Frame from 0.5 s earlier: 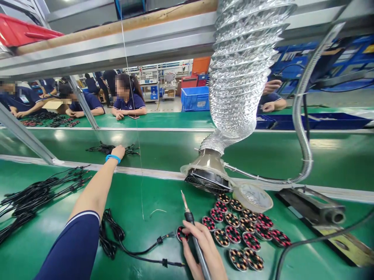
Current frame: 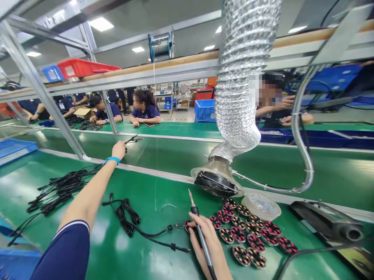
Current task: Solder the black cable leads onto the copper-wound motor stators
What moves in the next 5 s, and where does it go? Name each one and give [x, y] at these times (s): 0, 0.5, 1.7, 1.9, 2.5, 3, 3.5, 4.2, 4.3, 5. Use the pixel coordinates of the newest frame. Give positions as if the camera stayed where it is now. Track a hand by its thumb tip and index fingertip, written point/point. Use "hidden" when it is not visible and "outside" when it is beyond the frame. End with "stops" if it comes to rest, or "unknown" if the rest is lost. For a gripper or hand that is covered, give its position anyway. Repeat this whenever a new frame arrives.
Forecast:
copper-wound motor stator: [189, 226] [187, 232] [196, 231] [196, 232] [195, 233] stops
bundle of black cables: [123, 145] hidden [103, 190] [103, 190] [103, 190] hidden hidden hidden hidden hidden

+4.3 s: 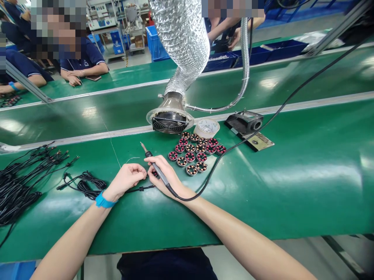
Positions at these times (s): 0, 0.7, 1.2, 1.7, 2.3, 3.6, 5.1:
soldering iron: [157, 168] [159, 169] [158, 169] [158, 168] [158, 170] [159, 170] [183, 184]
copper-wound motor stator: [155, 173] [156, 173] [156, 173] [156, 173] [155, 174] [149, 167] [135, 146]
copper-wound motor stator: [192, 170] [192, 170] [192, 170] [192, 170] [192, 170] [192, 170] [175, 176]
coiled black cable: [96, 182] [95, 181] [95, 180] [95, 180] [95, 180] [86, 183] [94, 181]
thin solder wire: [115, 152] [115, 152] [115, 152] [115, 152] [115, 152] [110, 142] [75, 158]
left hand: [146, 176]/[146, 177] [147, 177]/[144, 179] [148, 174]/[144, 181] [145, 174]/[145, 177] [146, 174]/[144, 181] [131, 159]/[130, 157] [95, 180]/[99, 177]
right hand: [152, 172]/[144, 161] [152, 172]/[145, 162] [152, 171]/[145, 162] [153, 172]/[145, 162] [153, 175]/[145, 162] [156, 169]/[147, 159] [181, 185]/[171, 177]

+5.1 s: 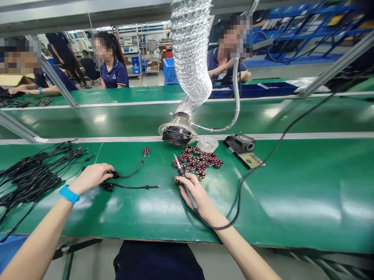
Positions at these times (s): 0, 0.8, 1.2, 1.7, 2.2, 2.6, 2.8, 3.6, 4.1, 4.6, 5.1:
soldering iron: [185, 184] [166, 170] [166, 168] stops
copper-wound motor stator: [178, 180] [158, 169] [159, 170] stops
coiled black cable: [109, 174] [104, 162] stops
thin solder wire: [99, 152] [133, 146] [134, 147] [136, 147] [137, 147] [137, 147] [139, 146] [143, 145] [145, 143] [147, 144] [142, 145]
left hand: [111, 173]/[113, 172] [154, 168]/[154, 171] [154, 170]/[155, 172] [154, 169]/[155, 168] [154, 171]/[154, 172] [154, 171]/[155, 173] [155, 169]/[155, 172] [159, 173]/[158, 177] [156, 163]/[154, 167] [157, 165]/[155, 169] [159, 191]/[154, 189]
right hand: [183, 186]/[176, 177] [159, 175]/[156, 161] [163, 173]/[157, 161] [162, 173]/[159, 160] [161, 171]/[159, 160] [162, 170]/[160, 160] [161, 172]/[159, 161] [163, 170]/[162, 159] [162, 172]/[160, 161] stops

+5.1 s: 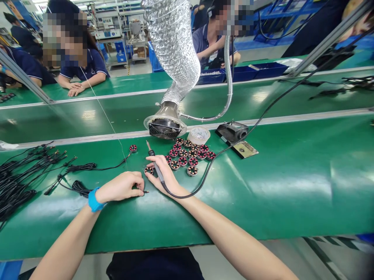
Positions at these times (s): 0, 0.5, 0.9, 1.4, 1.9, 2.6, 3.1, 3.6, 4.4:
soldering iron: [157, 168] [159, 168] [157, 170] [159, 168] [150, 183] [159, 172] [158, 173] [167, 167] [172, 172]
copper-wound motor stator: [150, 170] [144, 172] [146, 171] [147, 171] [137, 176] [147, 171] stops
thin solder wire: [122, 148] [122, 148] [122, 148] [122, 148] [122, 148] [122, 148] [122, 148] [110, 149] [112, 149]
left hand: [146, 194]/[141, 193] [142, 174]/[142, 177] [143, 175]/[141, 179] [144, 173]/[143, 177] [144, 178]/[144, 181] [145, 178]/[144, 181] [145, 174]/[144, 178] [141, 167]/[141, 170] [143, 167]/[142, 170]
right hand: [149, 173]/[146, 159] [150, 173]/[147, 161] [146, 173]/[146, 163] [146, 172]/[148, 162] [138, 186]/[136, 173] [147, 172]/[146, 165] [149, 172]/[146, 164] [158, 162]/[155, 156] [161, 166]/[156, 169]

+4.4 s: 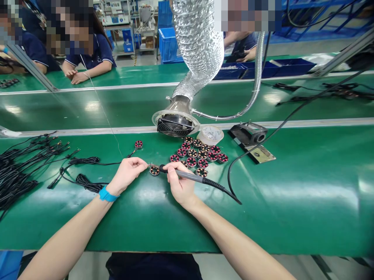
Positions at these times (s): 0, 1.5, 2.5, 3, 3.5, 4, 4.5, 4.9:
soldering iron: [182, 174] [160, 168] [161, 169] [160, 168] [161, 169] [184, 172] [184, 178] [187, 177]
right hand: [170, 166]/[163, 169] [154, 166]/[147, 157] [154, 167]/[148, 158] [154, 169]/[148, 158] [156, 168]/[150, 157] [169, 165]/[166, 164] [170, 170]/[165, 174] [171, 169]/[166, 171]

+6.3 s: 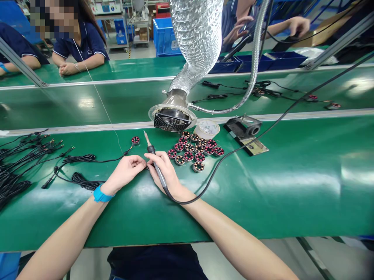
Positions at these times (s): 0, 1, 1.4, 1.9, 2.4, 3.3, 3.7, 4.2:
soldering iron: [158, 168] [156, 171] [160, 170] [182, 181] [181, 183] [182, 182] stops
left hand: [149, 164]/[147, 167] [147, 165]/[145, 170] [145, 166]/[144, 171] [146, 167]/[145, 173] stops
right hand: [152, 164]/[144, 155] [151, 168]/[143, 159] [153, 167]/[147, 157] [168, 170]/[162, 174] [167, 174]/[161, 179] [167, 173]/[161, 177] [166, 173]/[161, 178] [169, 171]/[163, 175]

